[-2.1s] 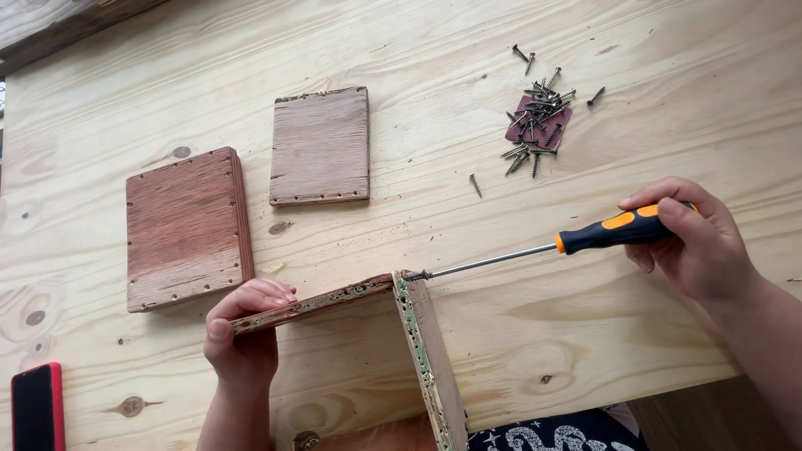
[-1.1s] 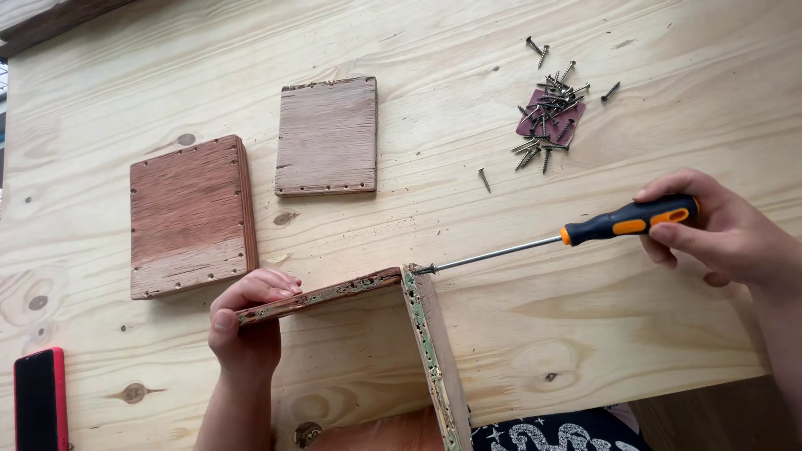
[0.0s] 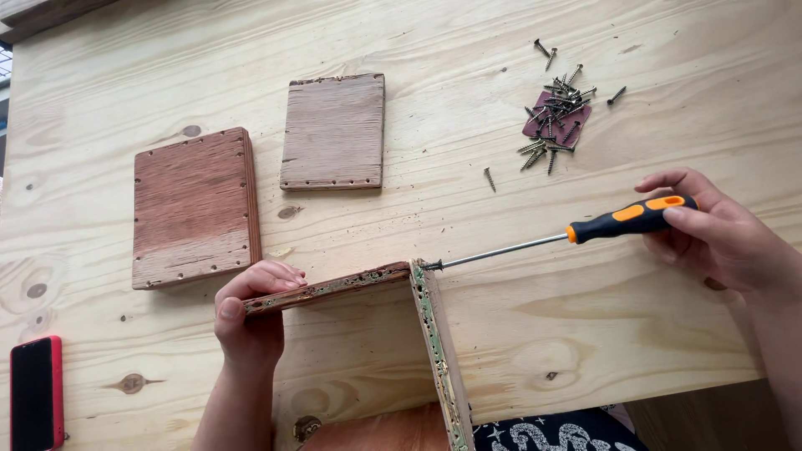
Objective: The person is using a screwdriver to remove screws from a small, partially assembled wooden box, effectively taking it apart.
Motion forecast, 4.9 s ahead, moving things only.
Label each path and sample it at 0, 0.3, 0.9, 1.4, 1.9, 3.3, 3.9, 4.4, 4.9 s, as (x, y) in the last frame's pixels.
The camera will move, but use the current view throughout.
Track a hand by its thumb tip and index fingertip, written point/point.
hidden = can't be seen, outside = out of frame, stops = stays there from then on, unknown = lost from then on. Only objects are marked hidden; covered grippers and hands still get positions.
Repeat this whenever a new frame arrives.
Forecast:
screwdriver with black and orange handle: (573, 233) (574, 233) (575, 241) (574, 232) (575, 237) (581, 235) (577, 236) (583, 245) (567, 335)
L-shaped plywood box section: (440, 361) (440, 362) (439, 362) (439, 362) (439, 362) (438, 361) (440, 364) (444, 371) (451, 374)
right hand: (667, 205)/(635, 194) (674, 208)/(640, 192) (666, 229)/(643, 195) (683, 201)/(648, 187) (686, 203)/(645, 202) (695, 201)/(653, 189) (705, 204)/(658, 183) (692, 202)/(658, 187) (532, 273)/(526, 246)

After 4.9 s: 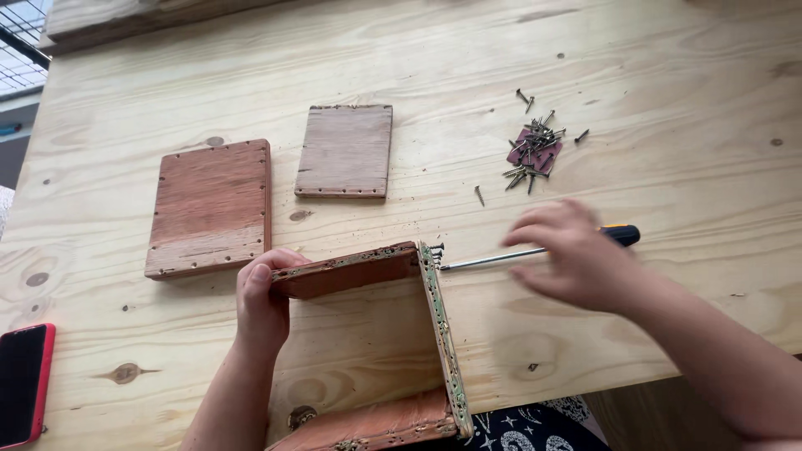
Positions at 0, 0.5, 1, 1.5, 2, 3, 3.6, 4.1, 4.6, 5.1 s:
L-shaped plywood box section: (445, 351) (444, 344) (439, 332) (440, 335) stops
metal screw: (439, 265) (440, 265) (441, 265) (458, 233) (477, 196) stops
metal screw: hidden hidden hidden hidden (437, 250) (440, 256) (489, 197) stops
metal screw: hidden hidden hidden hidden hidden hidden hidden (435, 251) (465, 204) (468, 171)
right hand: (516, 264)/(511, 240) (441, 270)/(446, 262) (439, 270)/(441, 261) (466, 241)/(470, 236) (441, 273)/(446, 262) (446, 263)/(450, 254) (449, 246)/(447, 238) (441, 260)/(451, 262) (469, 219)/(471, 208) (439, 254)/(441, 251)

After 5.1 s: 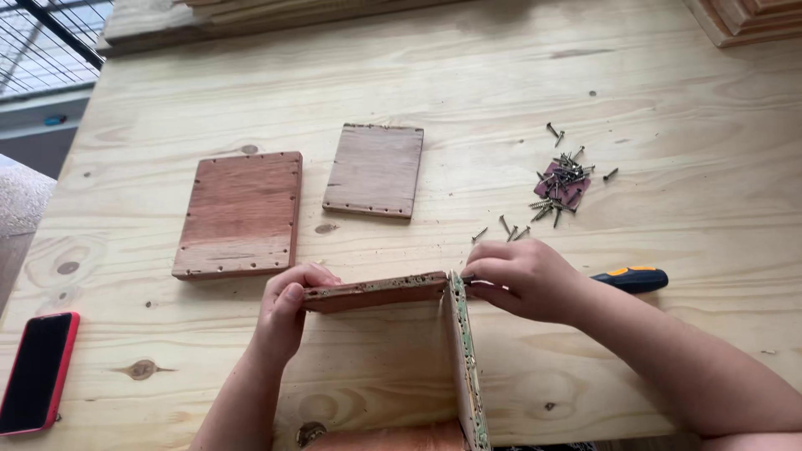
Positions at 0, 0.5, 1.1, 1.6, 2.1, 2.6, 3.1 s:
metal screw: (467, 281) (468, 279) (471, 282) (470, 283) (504, 237) (501, 239) (497, 242)
left hand: (294, 284)/(333, 288) (295, 285)/(335, 288) (297, 286)/(334, 289) (297, 284)/(335, 287) (296, 282)/(334, 285) (296, 283)/(335, 286) (342, 309)/(339, 278)
right hand: (467, 285)/(470, 282) (471, 282)/(472, 292) (477, 284)/(480, 284) (476, 285)/(483, 284) (504, 248)/(507, 233) (469, 277)/(459, 279) (500, 235)/(499, 189)

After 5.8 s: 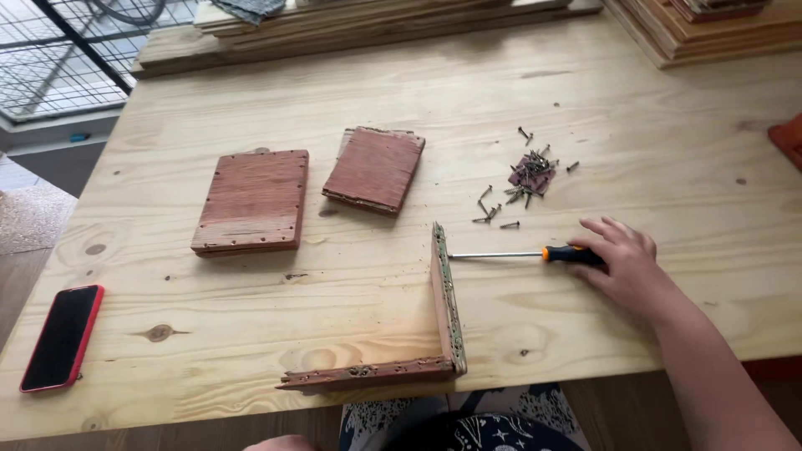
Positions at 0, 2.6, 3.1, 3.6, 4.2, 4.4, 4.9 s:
screwdriver with black and orange handle: (545, 253) (688, 422) (655, 393) (634, 396) (628, 384) (617, 379) (630, 378)
L-shaped plywood box section: (444, 319) (448, 337) stops
metal screw: hidden (475, 426) (471, 397) (467, 388) (466, 380) (466, 377) (471, 389)
left hand: outside/(272, 444) (454, 368)/(438, 349) (457, 364)/(441, 343) stops
right hand: (571, 275)/(569, 246) (748, 443)/(759, 432) (688, 409)/(713, 415) (691, 411)/(695, 379) (700, 405)/(693, 367) (702, 368)/(671, 360) (696, 393)/(691, 366)

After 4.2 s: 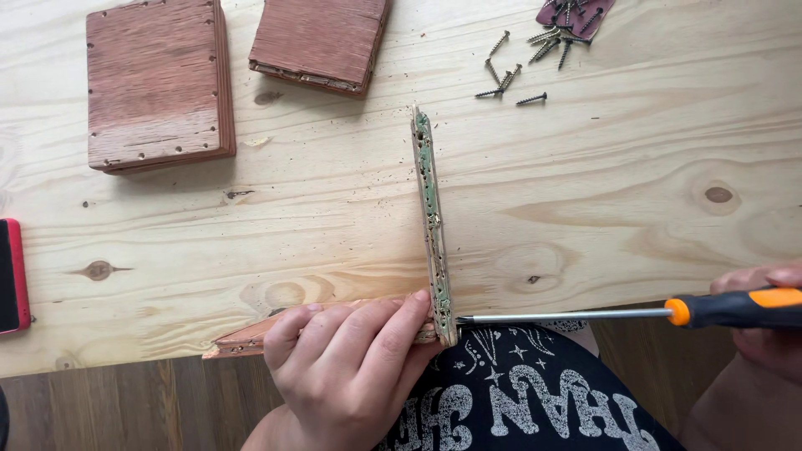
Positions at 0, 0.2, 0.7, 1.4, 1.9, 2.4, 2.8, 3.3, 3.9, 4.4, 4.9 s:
screwdriver with black and orange handle: (677, 312) (665, 305) (679, 295) (665, 294) (673, 278) (683, 289) (682, 289) (679, 289) (686, 284) (663, 284) (656, 303)
L-shaped plywood box section: (436, 253) (436, 251) (433, 259) (427, 267) (422, 273) (424, 269) (426, 271) (429, 270) (432, 267) (439, 256) (447, 252)
metal screw: (460, 321) (460, 319) (466, 322) (466, 327) (466, 328) (470, 324) (466, 328) (473, 326) (477, 321) (469, 332) (469, 332)
left hand: (440, 334)/(422, 296) (441, 332)/(424, 296) (443, 340)/(423, 303) (434, 353)/(420, 309) (430, 357)/(417, 312) (432, 354)/(420, 311) (432, 356)/(422, 310) (438, 353)/(424, 310) (442, 351)/(428, 303) (448, 336)/(430, 301) (454, 333)/(433, 299)
right hand: (765, 327)/(776, 287) (789, 287)/(742, 272) (760, 308)/(764, 275) (801, 281)/(754, 241) outside/(765, 220) (752, 296)/(779, 238) (759, 298)/(791, 237) (787, 266)/(760, 219) (762, 278)/(771, 221) outside/(744, 259) outside/(753, 279)

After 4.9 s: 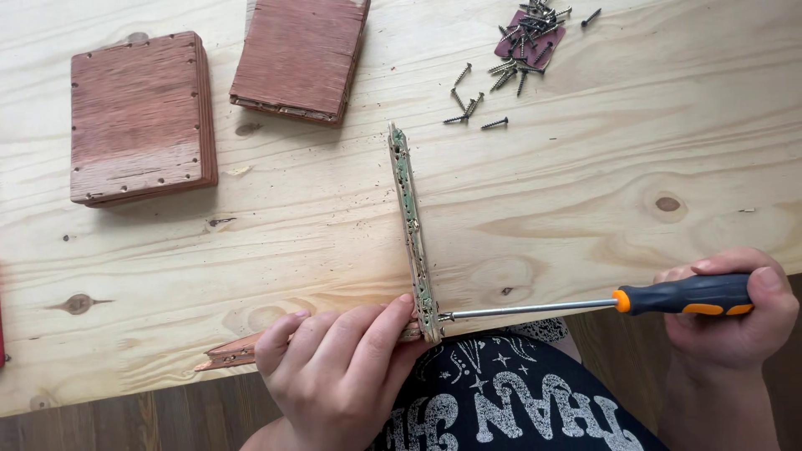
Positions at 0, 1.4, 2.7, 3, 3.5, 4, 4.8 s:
screwdriver with black and orange handle: (623, 301) (612, 277) (619, 276) (619, 276) (623, 275) (627, 277) (637, 276)
left hand: (427, 332)/(407, 303) (422, 329)/(424, 301) stops
right hand: (762, 274)/(705, 273) (723, 264)/(687, 224) (759, 259)/(686, 230) (752, 252)/(692, 220) (763, 262)/(691, 226) (766, 264)/(696, 232) (765, 245)/(705, 245)

